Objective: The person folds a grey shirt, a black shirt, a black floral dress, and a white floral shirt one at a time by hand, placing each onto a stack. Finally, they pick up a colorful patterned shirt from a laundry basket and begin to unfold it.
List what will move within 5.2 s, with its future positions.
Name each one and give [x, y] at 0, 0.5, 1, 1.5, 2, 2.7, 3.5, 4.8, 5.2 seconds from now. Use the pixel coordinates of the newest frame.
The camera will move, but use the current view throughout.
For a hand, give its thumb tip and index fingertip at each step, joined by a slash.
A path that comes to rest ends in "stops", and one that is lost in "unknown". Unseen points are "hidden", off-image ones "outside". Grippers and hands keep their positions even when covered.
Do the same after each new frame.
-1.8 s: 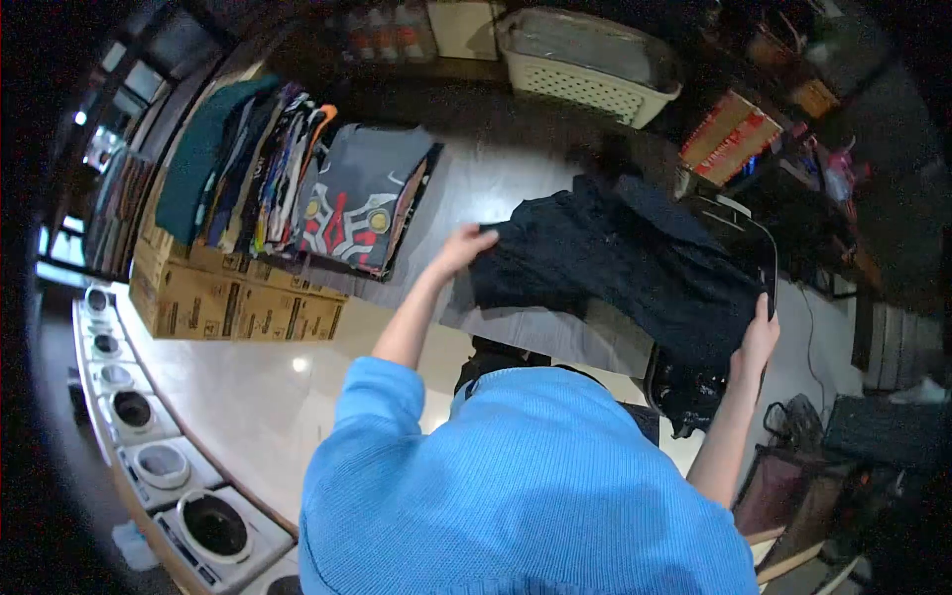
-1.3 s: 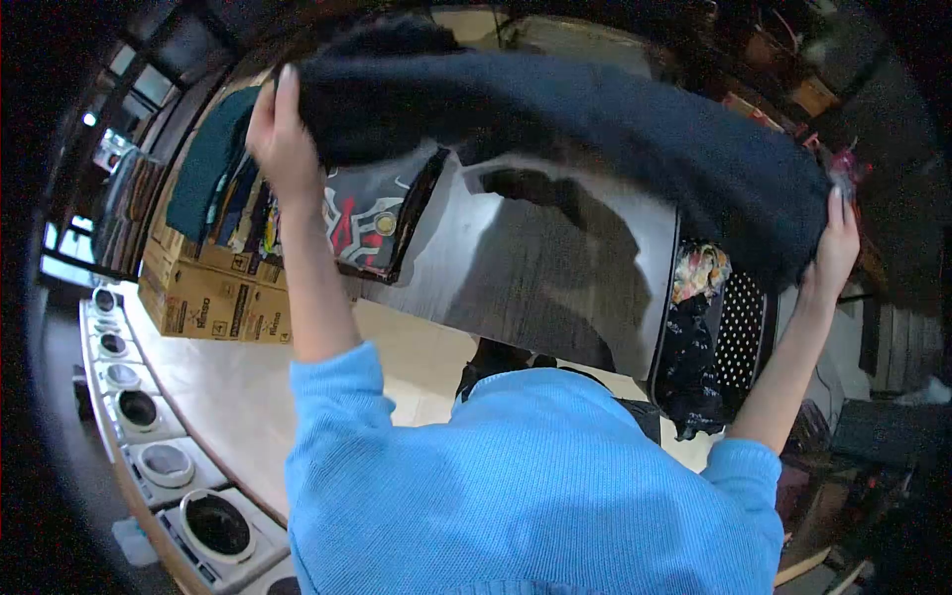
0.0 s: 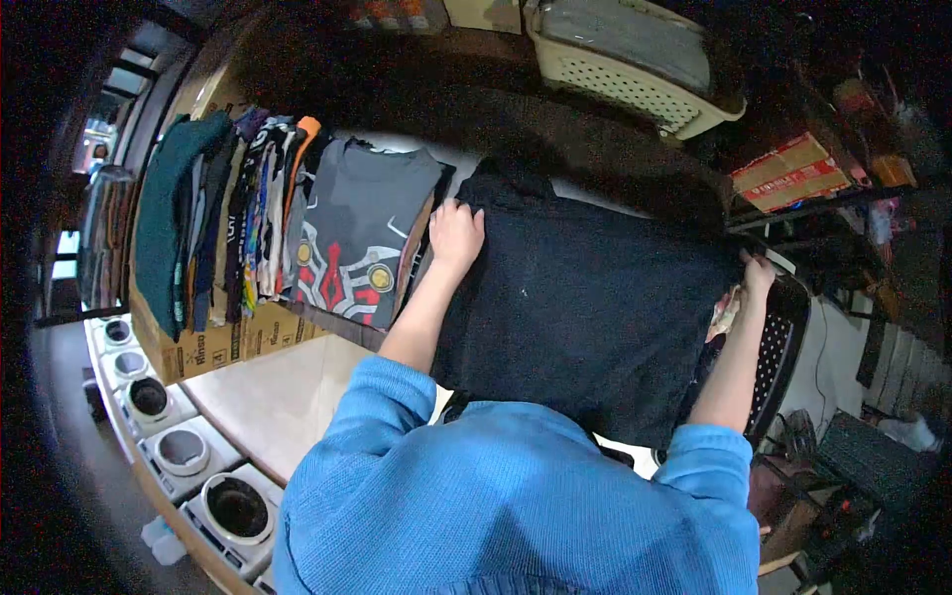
black T-shirt with flower print: [577, 305] [580, 311] [687, 245] [636, 254] [598, 544] [567, 323] [573, 304] [551, 313] [557, 301]
left hand: [481, 218]/[461, 203] [479, 152]/[478, 162] unknown
right hand: [742, 251]/[749, 251] [729, 270]/[741, 255] unknown

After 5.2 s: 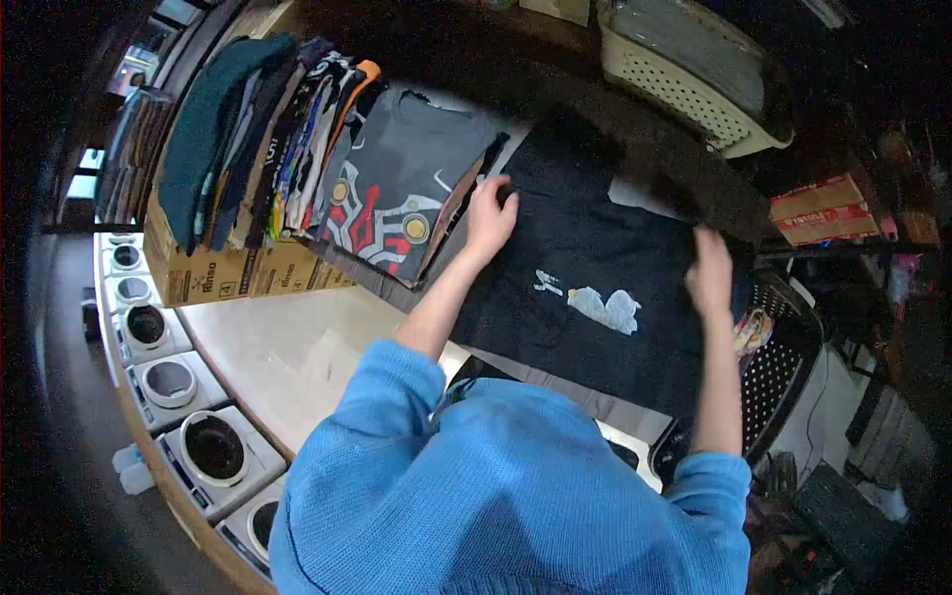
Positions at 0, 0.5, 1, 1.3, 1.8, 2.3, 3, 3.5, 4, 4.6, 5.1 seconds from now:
black T-shirt with flower print: [591, 283] [589, 279] [585, 317] [581, 315] [593, 305] [592, 307] [581, 308] [578, 308] [580, 322] [541, 287] [435, 252]
left hand: [514, 197]/[505, 181] [500, 191]/[507, 181] [487, 224]/[473, 231] [478, 230]/[478, 241] [483, 198]/[471, 200] [495, 301]/[491, 285] [480, 257]/[465, 229] [435, 304]/[426, 306] [449, 273]/[459, 269] [483, 263]/[481, 257] [436, 239]/[479, 259]
right hand: [703, 262]/[702, 231] [753, 307]/[762, 286] [701, 348]/[710, 340] [689, 340]/[712, 322] [691, 338]/[715, 320] [543, 350]/[539, 329] [577, 290]/[592, 276] [707, 344]/[727, 350] [699, 324]/[700, 326] [602, 311]/[608, 319] [333, 352]/[353, 325]

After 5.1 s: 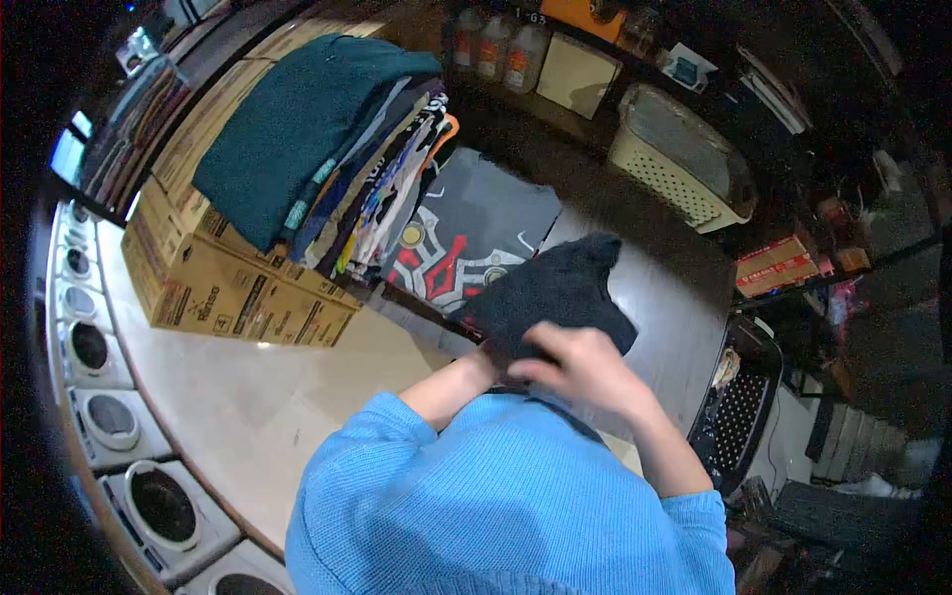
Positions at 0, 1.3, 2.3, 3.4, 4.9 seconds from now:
black T-shirt with flower print: [550, 297] [466, 232] [457, 246] [486, 238] [486, 238]
black floral trousers: [705, 434] [705, 434] [705, 434] [726, 438] [744, 355]
left hand: [543, 288]/[574, 307] [399, 257]/[393, 264] [383, 257]/[380, 264] [489, 295]/[453, 265] [666, 130]/[616, 110]
right hand: [520, 374]/[536, 348] [499, 291]/[507, 300] [458, 154]/[465, 141] [714, 424]/[742, 422] [789, 388]/[792, 378]

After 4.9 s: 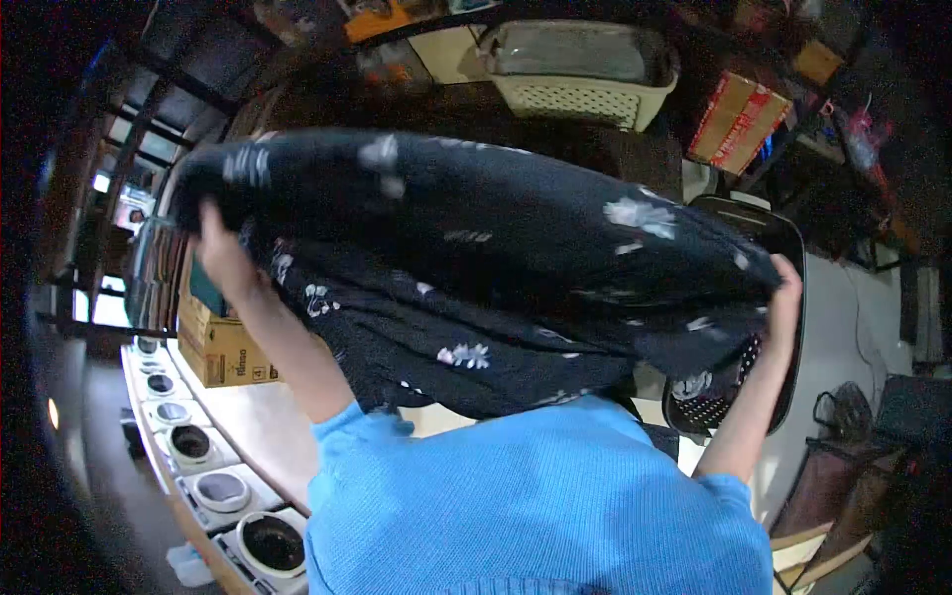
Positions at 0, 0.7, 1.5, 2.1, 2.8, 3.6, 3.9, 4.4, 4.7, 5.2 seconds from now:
black floral trousers: [483, 260] [324, 440] outside outside outside outside outside outside outside outside
left hand: [208, 199]/[225, 186] [425, 335]/[424, 284] outside outside/[683, 592] outside outside outside outside outside outside
right hand: [766, 270]/[764, 254] [563, 393]/[594, 364] outside outside outside outside outside outside outside [521, 579]/[524, 573]

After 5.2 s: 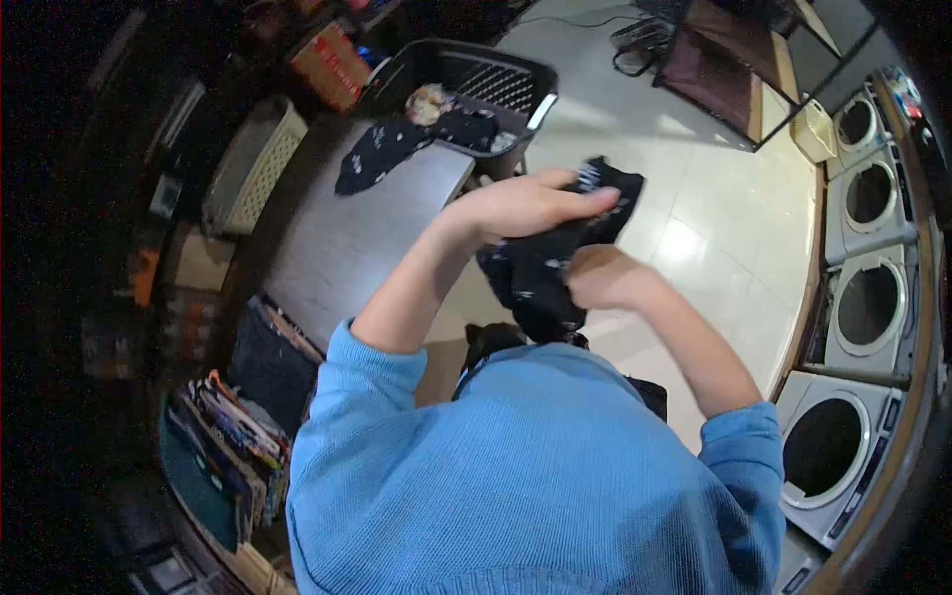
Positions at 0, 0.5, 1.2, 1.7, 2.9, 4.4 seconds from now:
black floral trousers: [553, 256] [435, 224] [504, 108] [443, 142] [484, 145] [362, 258]
left hand: [622, 201]/[598, 212] [435, 98]/[460, 161] [445, 175]/[435, 178] [329, 171]/[311, 196] [364, 7]/[268, 6] [176, 254]/[169, 265]
right hand: [583, 286]/[581, 286] [472, 164]/[465, 88] outside [571, 27]/[545, 37] outside [451, 223]/[442, 223]

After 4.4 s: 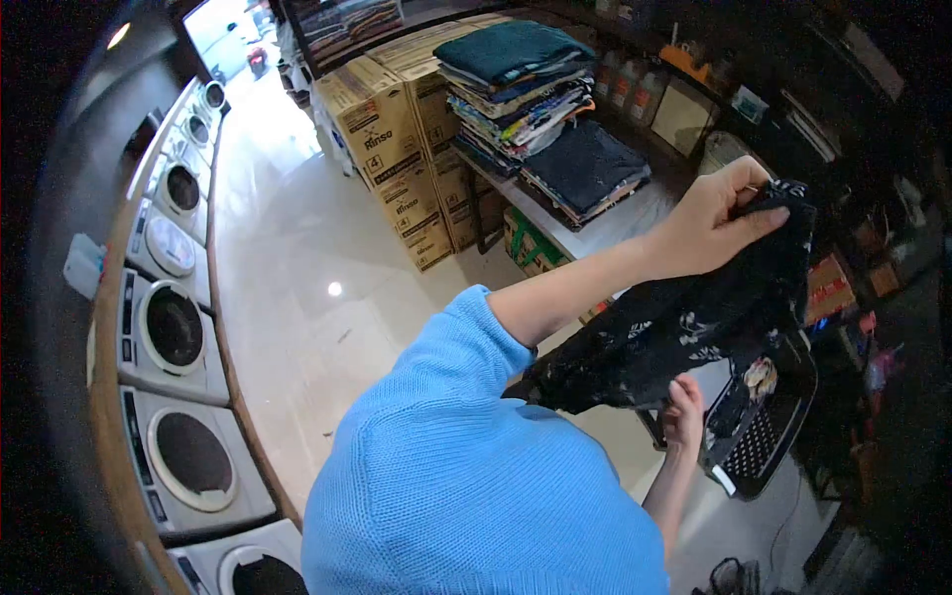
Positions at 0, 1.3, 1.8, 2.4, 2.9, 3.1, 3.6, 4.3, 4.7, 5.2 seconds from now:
black floral trousers: [692, 320] [668, 239] [652, 253] [675, 248] [688, 242] [684, 248] [704, 231] [668, 232] [688, 198] [711, 230]
left hand: [779, 218]/[771, 202] [597, 153]/[584, 137] [667, 246]/[676, 232] [676, 237]/[682, 221] [683, 245]/[698, 222] [658, 259]/[679, 245] [643, 225]/[669, 222] [614, 234]/[635, 209] [593, 168]/[600, 161] [664, 97]/[670, 98]
right hand: [675, 387]/[676, 379] [755, 300]/[758, 302] [674, 326]/[702, 331] [727, 283]/[733, 287] [770, 343]/[771, 356] [760, 346]/[751, 361] [810, 334]/[803, 343] [748, 343]/[753, 328] [825, 316]/[829, 299] [819, 390]/[815, 387]

